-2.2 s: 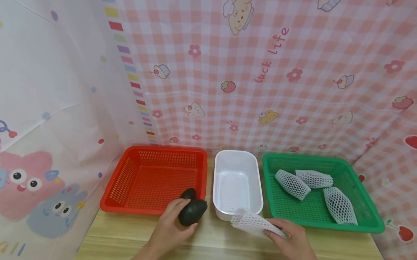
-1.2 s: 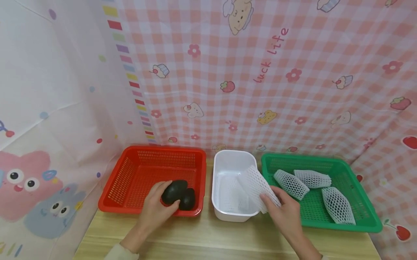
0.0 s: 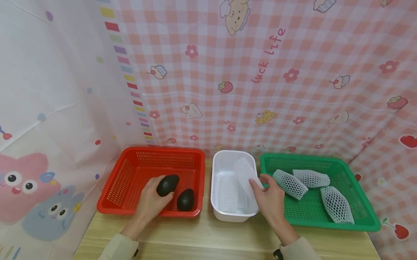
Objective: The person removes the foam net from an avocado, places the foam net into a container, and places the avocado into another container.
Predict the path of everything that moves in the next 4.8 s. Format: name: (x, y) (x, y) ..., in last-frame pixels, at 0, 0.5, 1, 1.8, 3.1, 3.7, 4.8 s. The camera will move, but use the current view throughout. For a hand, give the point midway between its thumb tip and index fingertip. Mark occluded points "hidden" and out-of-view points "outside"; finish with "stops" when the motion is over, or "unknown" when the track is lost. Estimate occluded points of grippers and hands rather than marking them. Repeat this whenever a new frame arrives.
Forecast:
dark green avocado: (167, 186) (168, 186) (169, 187) (169, 190) (170, 197) stops
white foam net: (247, 178) (244, 193) stops
left hand: (170, 182) (171, 182) (171, 183) (170, 187) (171, 191) (170, 185) (172, 184)
right hand: (252, 175) (256, 178) (273, 174) (280, 179) (287, 183) (289, 181) (286, 185)

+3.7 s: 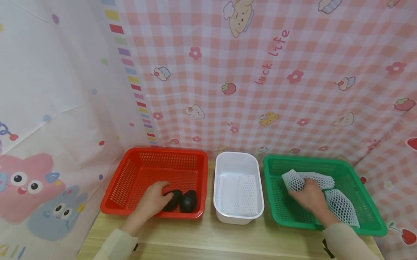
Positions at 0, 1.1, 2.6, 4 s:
dark green avocado: (296, 183) (295, 191) (272, 226) (243, 244)
white foam net: (294, 181) (293, 189) (270, 224) (239, 243)
left hand: (173, 186) (174, 185) (192, 206) (210, 227)
right hand: (292, 183) (290, 188) (266, 219) (238, 238)

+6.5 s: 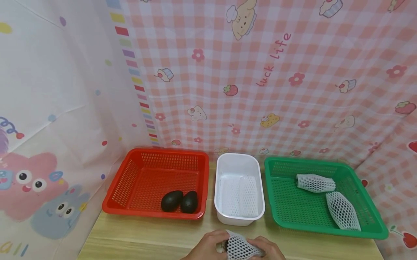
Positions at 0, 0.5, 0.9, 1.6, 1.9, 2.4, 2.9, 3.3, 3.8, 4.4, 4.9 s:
dark green avocado: (239, 248) (235, 249) (234, 250) (226, 248) (222, 247) (217, 245) (212, 240) (207, 237) (202, 230) (192, 220) (182, 210)
white foam net: (242, 247) (242, 248) (242, 247) (242, 247) (243, 247) (247, 246) (249, 244) (249, 244) (253, 241) (257, 229) (258, 217)
left hand: (230, 242) (235, 247) (236, 248) (227, 243) (225, 243) (221, 240) (215, 237) (210, 233) (204, 226) (194, 217) (184, 208)
right hand: (244, 244) (243, 244) (242, 246) (243, 245) (245, 243) (249, 243) (252, 242) (253, 242) (258, 239) (261, 229) (261, 218)

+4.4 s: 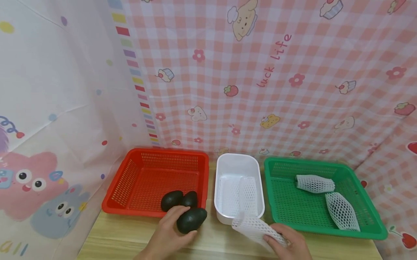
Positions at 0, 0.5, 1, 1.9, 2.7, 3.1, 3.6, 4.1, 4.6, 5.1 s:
dark green avocado: (192, 220) (182, 210) (171, 200) (161, 188) (157, 188) (157, 190) (157, 191) stops
white foam net: (257, 230) (258, 217) (255, 204) (247, 187) (242, 179) (239, 177) (234, 181) (234, 194) stops
left hand: (194, 217) (184, 208) (175, 197) (164, 184) (159, 184) (159, 189) stops
right hand: (261, 229) (261, 218) (258, 205) (251, 188) (246, 181) (244, 180) (240, 180) (240, 186) (266, 186) (291, 187)

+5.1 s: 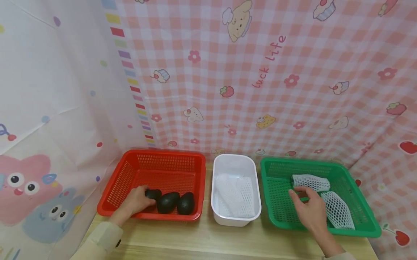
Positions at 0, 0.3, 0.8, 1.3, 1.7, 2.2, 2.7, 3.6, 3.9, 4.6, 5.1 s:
avocado in white foam net: (338, 210) (338, 210) (338, 210) (334, 206) (334, 207) (333, 207) (330, 204) (338, 195) (340, 194) (342, 194) (335, 192)
left hand: (154, 192) (154, 193) (154, 193) (153, 194) (152, 194) (152, 194) (151, 193) (147, 184) (147, 183) (147, 183) (150, 181)
right hand: (287, 187) (299, 184) (316, 185) (323, 191) (326, 199) (324, 209) (325, 203) (334, 193) (336, 193) (338, 191) (331, 188)

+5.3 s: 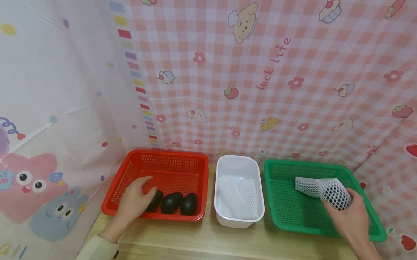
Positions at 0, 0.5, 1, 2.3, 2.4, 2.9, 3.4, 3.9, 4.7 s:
avocado in white foam net: (335, 194) (319, 196) (305, 201) (273, 220) (271, 222) (259, 232) (248, 240) (239, 245) (233, 246)
left hand: (156, 180) (166, 182) (173, 187) (199, 208) (200, 211) (206, 222) (209, 230) (214, 236) (221, 239)
right hand: (330, 191) (315, 192) (300, 197) (267, 214) (265, 216) (255, 226) (245, 234) (236, 239) (229, 240)

